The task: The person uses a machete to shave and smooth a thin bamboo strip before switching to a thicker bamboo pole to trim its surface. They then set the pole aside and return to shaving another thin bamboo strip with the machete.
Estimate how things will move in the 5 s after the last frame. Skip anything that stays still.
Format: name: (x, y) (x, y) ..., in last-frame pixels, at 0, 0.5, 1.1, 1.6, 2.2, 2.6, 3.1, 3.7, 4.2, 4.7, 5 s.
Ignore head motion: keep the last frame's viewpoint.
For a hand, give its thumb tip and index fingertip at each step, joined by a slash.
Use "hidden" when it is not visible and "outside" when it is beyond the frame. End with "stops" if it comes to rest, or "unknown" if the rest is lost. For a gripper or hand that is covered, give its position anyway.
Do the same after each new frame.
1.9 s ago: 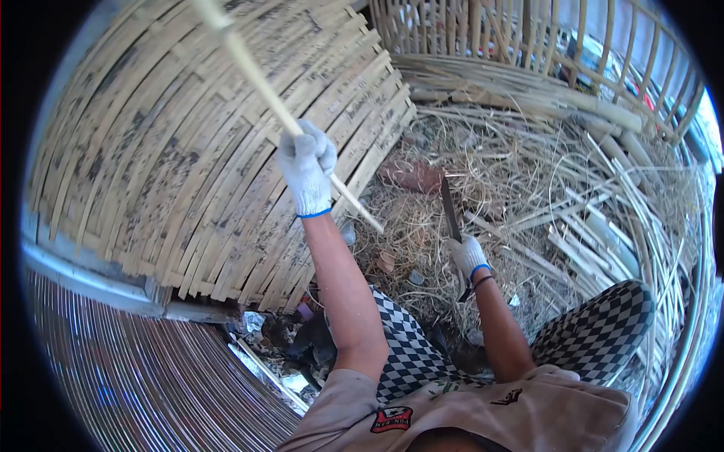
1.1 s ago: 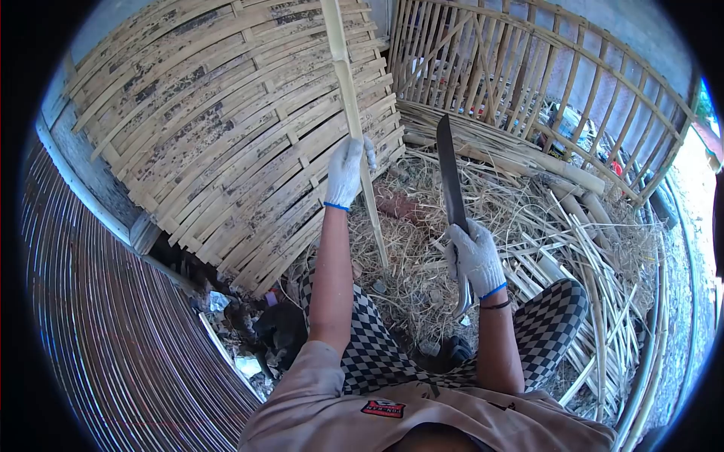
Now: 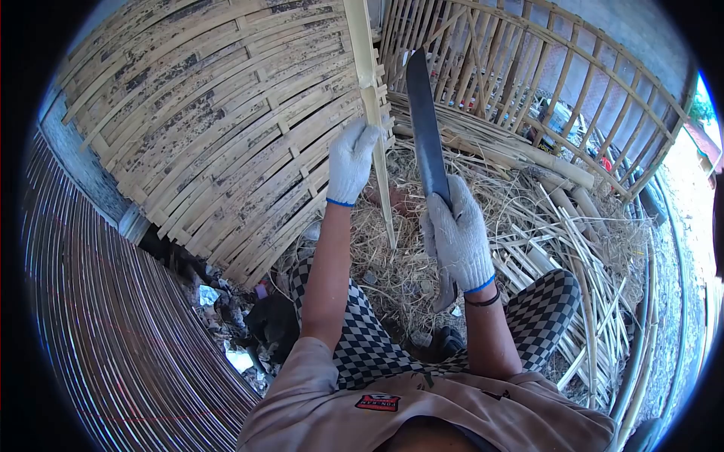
long bamboo strip: (370, 99) (341, 108) (339, 117) (348, 117) (347, 114) (349, 114) (345, 113) (335, 114) stops
machete: (431, 167) (406, 192) (398, 192) (424, 169) (434, 161) (448, 156) (396, 188) (418, 151) (418, 149) (382, 178) (391, 163)
left hand: (375, 129)/(381, 128) (348, 119)/(343, 111) (344, 122)/(335, 113) (354, 128)/(344, 129) (352, 126)/(343, 127) (355, 126)/(346, 131) (347, 124)/(340, 126) stops
right hand: (432, 201)/(430, 190) (413, 227)/(412, 217) (412, 229)/(410, 228) (428, 216)/(425, 212) (432, 209)/(430, 205) (440, 203)/(439, 203) (418, 216)/(419, 210) (420, 198)/(422, 195) (409, 197)/(410, 194) (398, 204)/(400, 204) (391, 204)/(396, 201)

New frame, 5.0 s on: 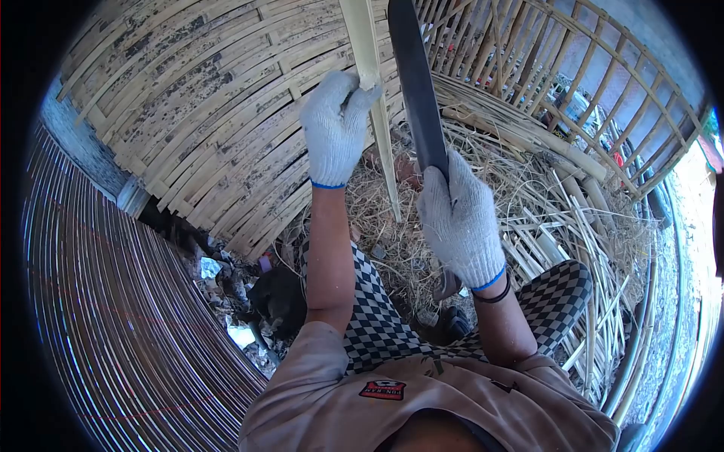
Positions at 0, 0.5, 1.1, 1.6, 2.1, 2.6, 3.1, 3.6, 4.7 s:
long bamboo strip: (369, 79) (383, 85) (380, 103) (367, 76) (275, 101) (318, 84) (325, 96) (321, 99) (337, 71)
machete: (427, 136) (411, 147) (408, 150) (403, 184) (400, 144) (380, 127) (400, 159) (410, 174) (421, 173)
left hand: (373, 88)/(364, 90) (383, 90)/(372, 89) (383, 85)/(370, 85) (374, 80)/(386, 104) (279, 104)/(310, 119) (315, 89)/(346, 107) (294, 95)/(334, 114) (293, 98)/(332, 114) (362, 78)/(363, 74)
right hand: (425, 180)/(429, 178) (407, 177)/(406, 178) (404, 182)/(402, 181) (403, 203)/(401, 204) (399, 165)/(405, 165) (388, 154)/(394, 156) (398, 173)/(402, 174) (408, 186)/(411, 187) (419, 187)/(418, 191)

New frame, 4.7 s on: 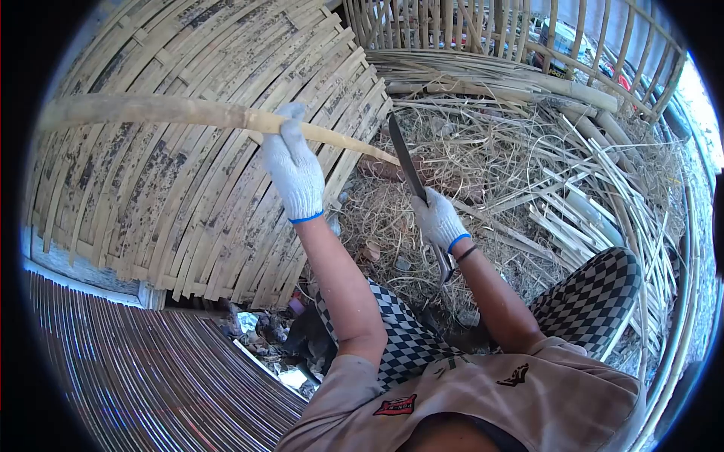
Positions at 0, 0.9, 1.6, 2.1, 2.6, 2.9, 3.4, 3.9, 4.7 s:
long bamboo strip: (262, 122) (280, 104) (277, 110) (276, 121) (277, 124) (270, 126) (232, 167) (262, 172) (292, 167)
machete: (414, 181) (331, 127) (335, 126) (322, 130) (320, 126) (337, 133) (325, 159) (378, 160) (393, 158)
left hand: (291, 119)/(295, 109) (307, 124)/(310, 121) (305, 128)/(308, 128) (300, 133)/(302, 130) (296, 139)/(298, 138) (295, 140)/(295, 137) (248, 148)/(274, 165) (236, 162)/(270, 176) (216, 172)/(255, 187)
right hand: (416, 199)/(418, 201) (350, 157)/(360, 153) (356, 158)/(365, 155) (339, 151)/(350, 151) (336, 153)/(347, 152) (352, 159)/(360, 158) (347, 187)/(355, 181) (381, 181)/(385, 174) (397, 172)/(400, 171)

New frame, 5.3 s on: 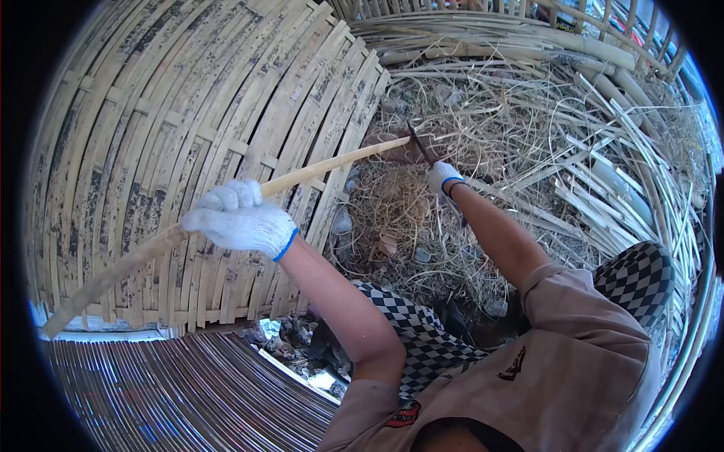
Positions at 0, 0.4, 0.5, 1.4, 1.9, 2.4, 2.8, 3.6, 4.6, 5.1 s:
long bamboo strip: (266, 190) (280, 135) (305, 107) (556, 57) (342, 66) (280, 55) (273, 66) (239, 52) (235, 76) (237, 56)
machete: (427, 156) (463, 103) (470, 59) (545, 27) (538, 71) (492, 114) (485, 115) (437, 119) (396, 129) (393, 129)
left hand: (177, 223)/(226, 222) (184, 260)/(199, 241) (205, 223)/(217, 211) (519, 105)/(498, 66) (341, 5)/(347, 18) (228, 7)/(253, 5) (142, 20)/outside (133, 4)/(145, 2) (100, 39)/(137, 21) unknown
right hand: (429, 177)/(434, 177) (452, 120)/(464, 140) (471, 76)/(471, 98) (535, 56)/(533, 87) (520, 53)/(517, 74) (479, 82)/(478, 87) (470, 111)/(462, 114) (433, 154)/(436, 154) (406, 148)/(408, 146) (402, 150)/(400, 141)

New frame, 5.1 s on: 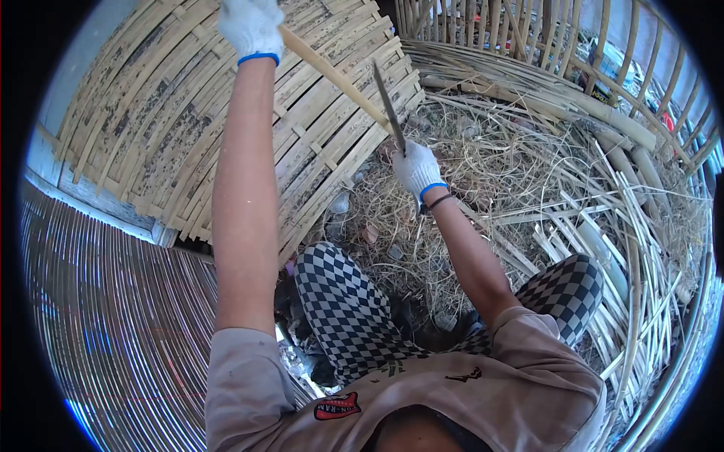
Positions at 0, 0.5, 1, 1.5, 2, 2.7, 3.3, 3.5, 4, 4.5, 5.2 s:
long bamboo strip: (301, 47) (309, 58) (318, 59) (319, 63) (312, 59) (309, 66) (326, 48) (340, 45) (352, 41) (367, 32) (345, 47)
machete: (397, 132) (382, 126) (387, 121) (389, 126) (415, 150) (386, 137) (386, 123) (407, 146) (422, 159) (409, 117) (419, 149)
left hand: outside outside/(243, 9) outside/(245, 5) outside/(243, 7) outside/(239, 10) outside/(247, 14) outside outside outside outside outside
right hand: (398, 150)/(400, 143) (388, 147)/(390, 146) (396, 149)/(397, 148) (400, 154)/(400, 157) (412, 169)/(414, 170) (388, 164)/(389, 163) (391, 148)/(396, 152) (405, 167)/(408, 166) (418, 183)/(419, 181) (412, 145)/(416, 145) (415, 168)/(418, 160)

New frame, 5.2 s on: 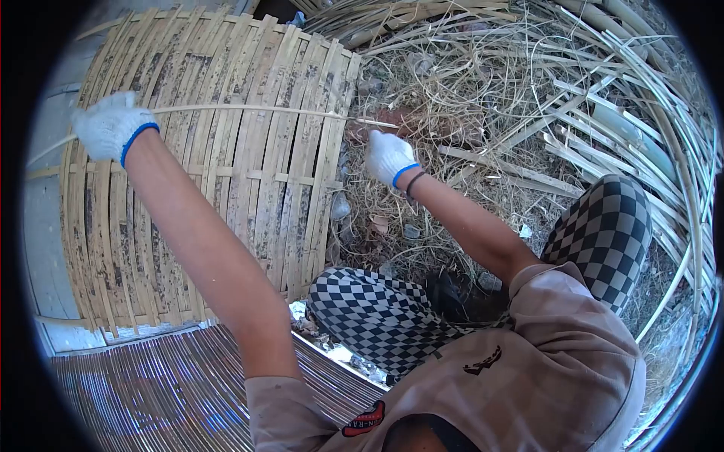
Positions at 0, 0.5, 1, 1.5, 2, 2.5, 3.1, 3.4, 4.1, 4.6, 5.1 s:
long bamboo strip: (204, 106) (209, 105) (196, 109) (186, 127) (185, 129) (185, 138) (188, 143) (194, 135) (199, 118) (202, 108) (179, 123)
machete: (364, 128) (376, 128) (383, 135) (341, 124) (338, 124) (318, 133) (292, 132) (362, 132) (352, 117) (360, 118) (407, 142)
left hand: (86, 103)/(97, 97) (86, 108)/(99, 92) (77, 107)/(96, 121) (64, 128)/(94, 158) (70, 124)/(94, 159) (73, 139)/(97, 174) (76, 154)/(100, 185) (73, 143)/(98, 175) (69, 125)/(95, 158) (72, 108)/(94, 143) (61, 150)/(95, 131)
right hand: (371, 150)/(371, 139) (379, 154)/(386, 151) (386, 156)/(390, 155) (353, 150)/(353, 144) (347, 156)/(350, 149) (332, 159)/(337, 154) (328, 159)/(330, 152) (371, 157)/(374, 155) (375, 145)/(376, 137) (383, 146)/(384, 142) (404, 168)/(407, 168)

